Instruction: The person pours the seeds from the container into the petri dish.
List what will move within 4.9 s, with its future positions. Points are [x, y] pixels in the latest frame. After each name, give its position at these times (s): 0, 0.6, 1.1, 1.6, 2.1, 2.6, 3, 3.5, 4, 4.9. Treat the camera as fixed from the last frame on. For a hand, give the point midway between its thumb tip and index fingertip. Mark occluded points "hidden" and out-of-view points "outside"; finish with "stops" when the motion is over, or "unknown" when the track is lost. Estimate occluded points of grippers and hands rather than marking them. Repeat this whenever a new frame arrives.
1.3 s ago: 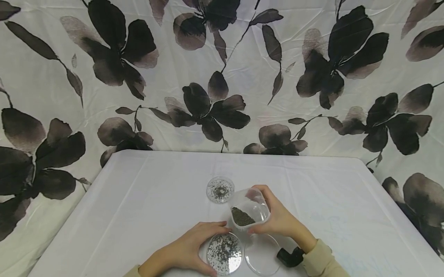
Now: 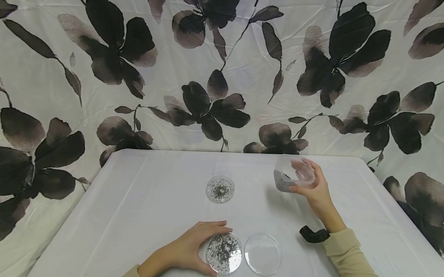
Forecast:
clear plastic seed container: [293, 175] [301, 177] [301, 182] stops
clear petri dish lid: [263, 254] [263, 254] [263, 254] [263, 254] [263, 254] [263, 254] [263, 254] [262, 254] [261, 255] [232, 250]
right hand: [289, 173] [298, 175] [296, 180] [297, 180] [305, 174] [278, 207] [270, 232] [256, 250] [254, 248] [224, 241]

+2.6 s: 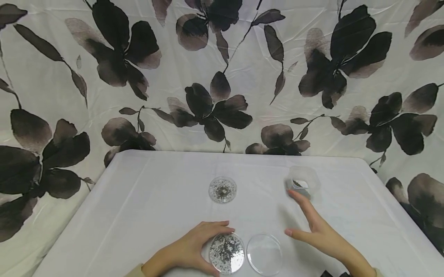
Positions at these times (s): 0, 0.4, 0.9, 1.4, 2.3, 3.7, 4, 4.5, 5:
petri dish with seeds: [227, 253] [227, 253] [227, 253] [227, 253] [227, 253] [227, 253] [226, 253] [238, 247] [255, 221]
clear petri dish lid: [265, 255] [265, 255] [265, 254] [264, 254] [234, 249] [227, 252] [227, 252] [238, 246] [255, 219]
right hand: [280, 207] [272, 232] [258, 250] [256, 248] [227, 240] [216, 254] [216, 253] [231, 248] [246, 221]

